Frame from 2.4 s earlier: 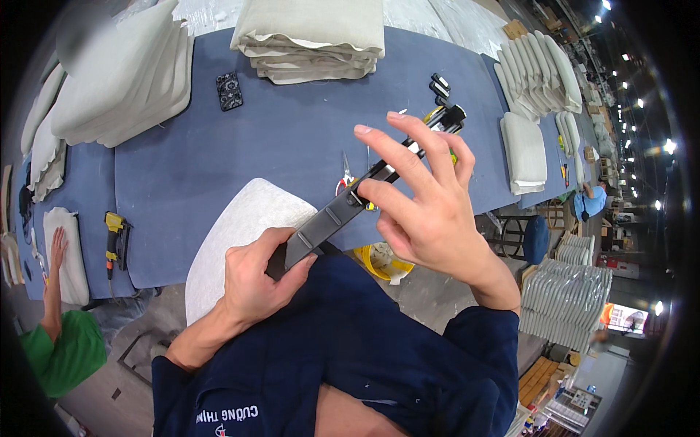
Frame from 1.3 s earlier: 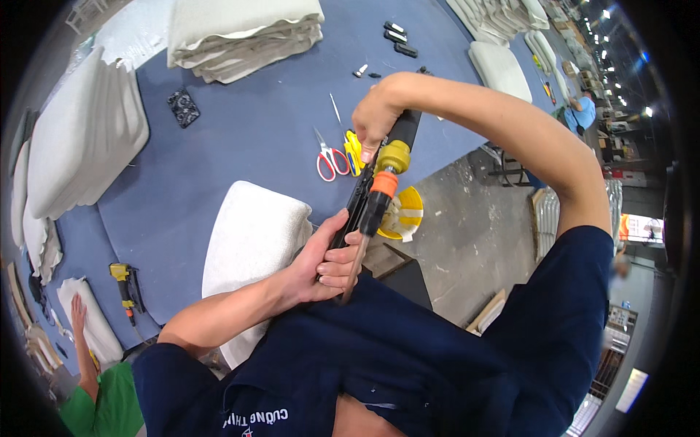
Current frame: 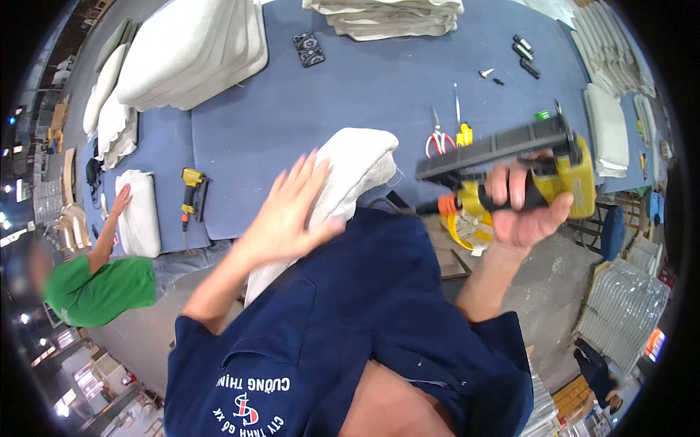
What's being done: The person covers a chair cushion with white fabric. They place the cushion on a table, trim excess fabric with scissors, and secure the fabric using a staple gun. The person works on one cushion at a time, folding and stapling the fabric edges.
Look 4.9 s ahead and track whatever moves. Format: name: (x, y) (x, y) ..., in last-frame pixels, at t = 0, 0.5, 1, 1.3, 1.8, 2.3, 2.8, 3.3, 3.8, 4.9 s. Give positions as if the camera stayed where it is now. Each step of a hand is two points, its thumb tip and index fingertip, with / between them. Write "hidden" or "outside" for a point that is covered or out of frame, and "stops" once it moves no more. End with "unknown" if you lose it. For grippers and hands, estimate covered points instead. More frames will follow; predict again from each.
yellow and black pneumatic staple gun: (525, 173) (401, 165) (311, 174) (321, 137) (303, 125) (298, 126) (304, 128) (304, 142) (303, 154) (294, 175)
white fabric-covered chair cushion: (334, 197) (289, 162) (267, 151) (257, 151) (260, 148) (264, 147) (265, 150) (272, 154) (283, 164) (279, 140)
left hand: (339, 214)/(328, 154) (279, 141)/(277, 121) (240, 112)/(265, 114) (254, 122)/(254, 88) (260, 132)/(256, 94) (262, 130)/(257, 93) (251, 155)/(248, 115) (252, 156)/(254, 117) (253, 157)/(258, 120) (247, 186)/(242, 144)
right hand: (568, 189)/(528, 146) (377, 185)/(376, 163) (308, 186)/(306, 170) (303, 153)/(305, 138) (296, 146)/(295, 127) (291, 142)/(293, 127) (296, 147)/(296, 131) (302, 164)/(300, 145) (297, 172)/(296, 155) (293, 196)/(292, 176)

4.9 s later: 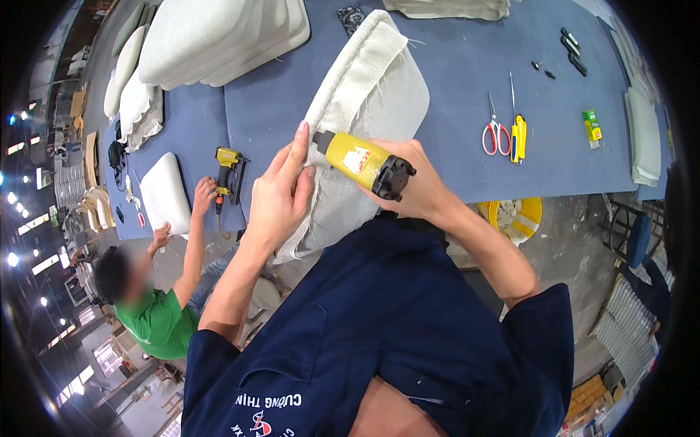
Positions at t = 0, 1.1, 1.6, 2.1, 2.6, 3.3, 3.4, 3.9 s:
yellow and black pneumatic staple gun: (365, 163) (349, 188) (348, 183) (347, 205) (340, 199) (339, 207) (337, 204) (330, 227)
white fabric-covered chair cushion: (355, 122) (355, 127) (345, 130) (346, 139) (344, 136) (335, 143) (331, 143) (331, 148)
left hand: (307, 171)/(304, 123) (303, 192)/(295, 141) (297, 203)/(281, 155) (300, 204)/(289, 160) (294, 201)/(283, 158) (293, 221)/(271, 169) (292, 232)/(267, 178) (289, 230)/(273, 188)
right hand: (363, 186)/(364, 163) (352, 212)/(350, 185) (348, 210)/(342, 180) (346, 228)/(344, 197) (345, 220)/(341, 196) (338, 228)/(333, 201) (338, 223)/(333, 198) (333, 247)/(325, 219)

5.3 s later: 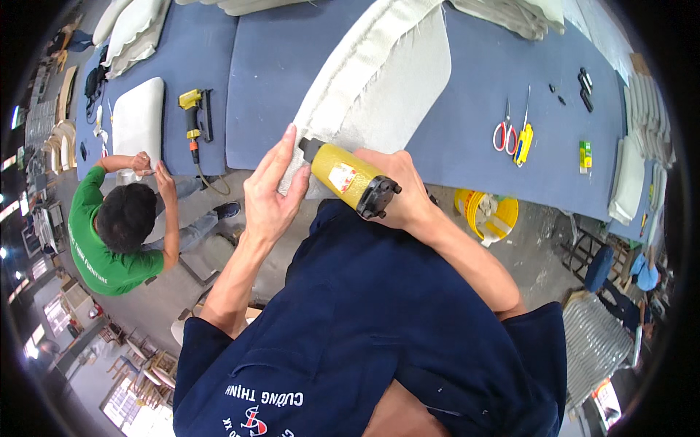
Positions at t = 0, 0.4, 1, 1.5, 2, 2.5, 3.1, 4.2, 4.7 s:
yellow and black pneumatic staple gun: (349, 178) (358, 167) (362, 196) (364, 182) (375, 200) (390, 206) (388, 211) (375, 205) (381, 205)
white fabric-covered chair cushion: (377, 91) (362, 88) (367, 93) (359, 86) (355, 98) (355, 98) (351, 99) stops
left hand: (306, 173)/(297, 130) (304, 191)/(280, 143) (299, 198)/(287, 157) (308, 194)/(284, 154) (314, 199)/(288, 161) (314, 204)/(297, 182) (314, 212)/(302, 189) (304, 204)/(295, 184) (310, 207)/(296, 184)
right hand: (353, 200)/(353, 172) (344, 185)/(344, 166) (348, 214)/(346, 192) (350, 207)/(349, 184) (351, 221)/(344, 191) (363, 224)/(357, 203) (367, 223)/(361, 203) (351, 228)/(346, 208) (354, 226)/(349, 209)

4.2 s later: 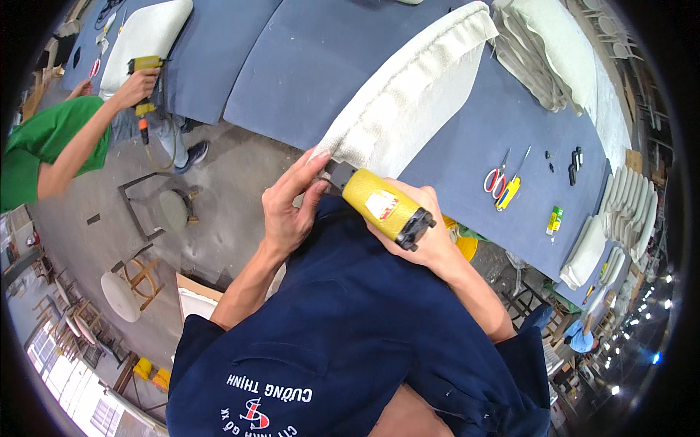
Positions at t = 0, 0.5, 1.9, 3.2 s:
yellow and black pneumatic staple gun: (382, 204) (386, 206) (467, 186) (467, 186)
white fabric-covered chair cushion: (408, 96) (408, 99) (476, 164) (341, 111)
left hand: (323, 180)/(325, 156) (328, 185)/(322, 156) (458, 198)/(463, 159) (392, 142)/(405, 121)
right hand: (369, 220)/(371, 198) (370, 218)/(372, 200) (515, 167)/(474, 144) (439, 194)/(431, 190)

